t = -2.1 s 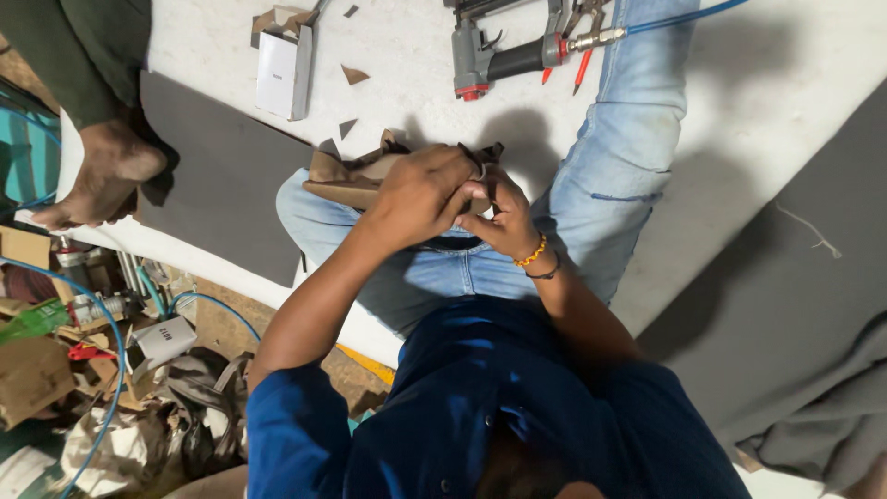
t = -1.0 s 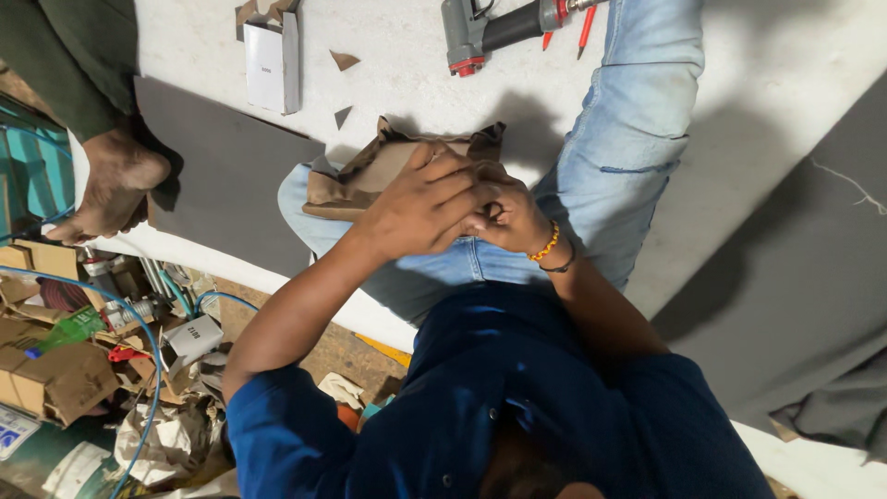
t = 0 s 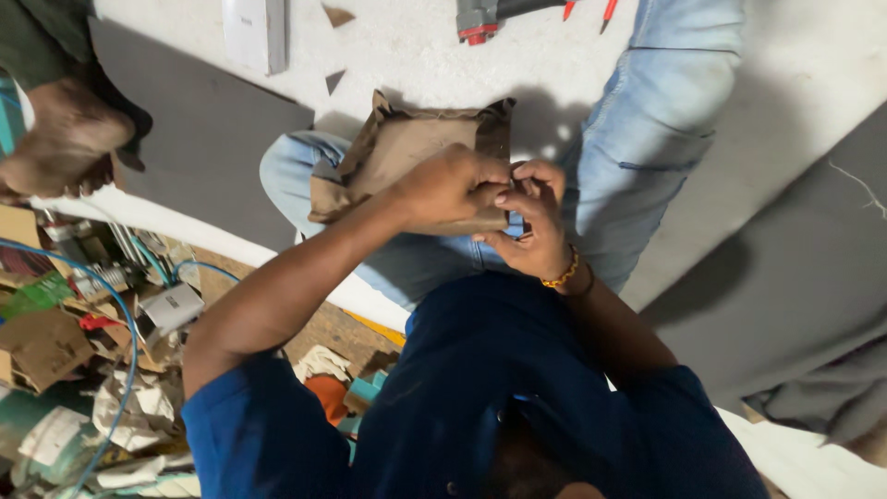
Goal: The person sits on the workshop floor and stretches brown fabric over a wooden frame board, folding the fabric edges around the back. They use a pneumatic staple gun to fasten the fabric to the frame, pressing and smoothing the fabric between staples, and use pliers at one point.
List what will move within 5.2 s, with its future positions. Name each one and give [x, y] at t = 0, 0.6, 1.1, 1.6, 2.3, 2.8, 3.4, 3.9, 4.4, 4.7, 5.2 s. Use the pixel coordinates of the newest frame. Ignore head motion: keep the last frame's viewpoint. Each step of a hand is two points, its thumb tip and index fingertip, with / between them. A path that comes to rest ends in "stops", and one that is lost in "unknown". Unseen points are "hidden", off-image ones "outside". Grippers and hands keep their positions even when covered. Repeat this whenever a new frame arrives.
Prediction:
wooden board wrapped in brown fabric: [419, 164] [422, 169] [434, 181] [437, 173] [499, 171] [498, 176] [503, 176] [504, 180] [507, 186] [510, 187] [502, 178]
grey and red pneumatic staple gun: [492, 11] [492, 11] [492, 11] [492, 11] [492, 11] [548, 41] [657, 97] [646, 263] [635, 253] [635, 253] [581, 104]
left hand: [498, 195]/[508, 188] [515, 213]/[521, 199] [519, 263]/[519, 241] [458, 68]/[472, 88] [567, 113]/[557, 119] [600, 224]/[601, 212] [621, 223]/[608, 206] [625, 223]/[617, 205] [638, 225]/[625, 210] [634, 228]/[626, 213] [616, 219]/[608, 199]
right hand: [475, 233]/[503, 199] [497, 231]/[510, 226] [536, 256]/[537, 228] [519, 134]/[514, 110] [613, 130]/[616, 90] unknown

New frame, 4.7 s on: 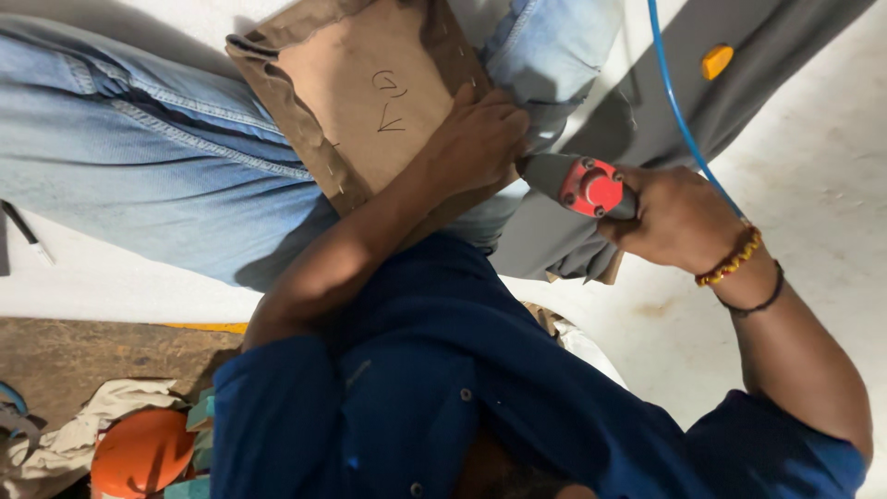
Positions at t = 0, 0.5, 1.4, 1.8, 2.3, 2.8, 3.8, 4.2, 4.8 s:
wooden board wrapped in brown fabric: [380, 108] [387, 100] [431, 66] [454, 57] [456, 83] [445, 64] [465, 75] [452, 61] [454, 52]
grey and red pneumatic staple gun: [579, 184] [599, 16] outside outside outside outside outside outside outside
left hand: [521, 150]/[514, 136] [525, 145]/[513, 124] outside outside outside outside/[469, 15] [539, 2]/[494, 38] [562, 27]/[528, 40] [552, 59]/[526, 71]
right hand: [610, 234]/[604, 186] [647, 58]/[670, 15] outside [486, 106]/[498, 1] [425, 72]/outside outside [536, 64]/[485, 30] [618, 35]/outside outside

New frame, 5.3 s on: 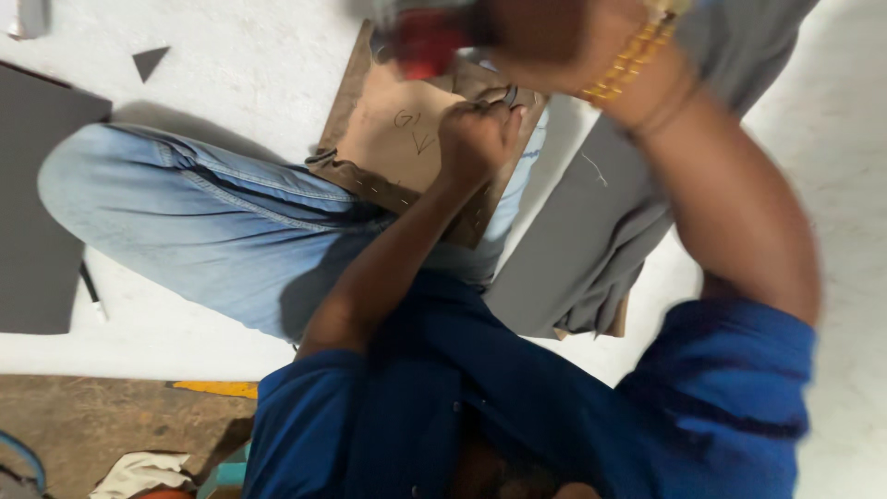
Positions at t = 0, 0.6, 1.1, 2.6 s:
grey and red pneumatic staple gun: [437, 30] [593, 144] [587, 135] [570, 178]
left hand: [520, 114]/[501, 130] [524, 111]/[504, 128] [525, 118]/[505, 133] [516, 147]/[503, 146]
right hand: [486, 50]/[492, 18] [621, 184]/[625, 159] [620, 174]/[630, 152] [599, 222]/[599, 186]

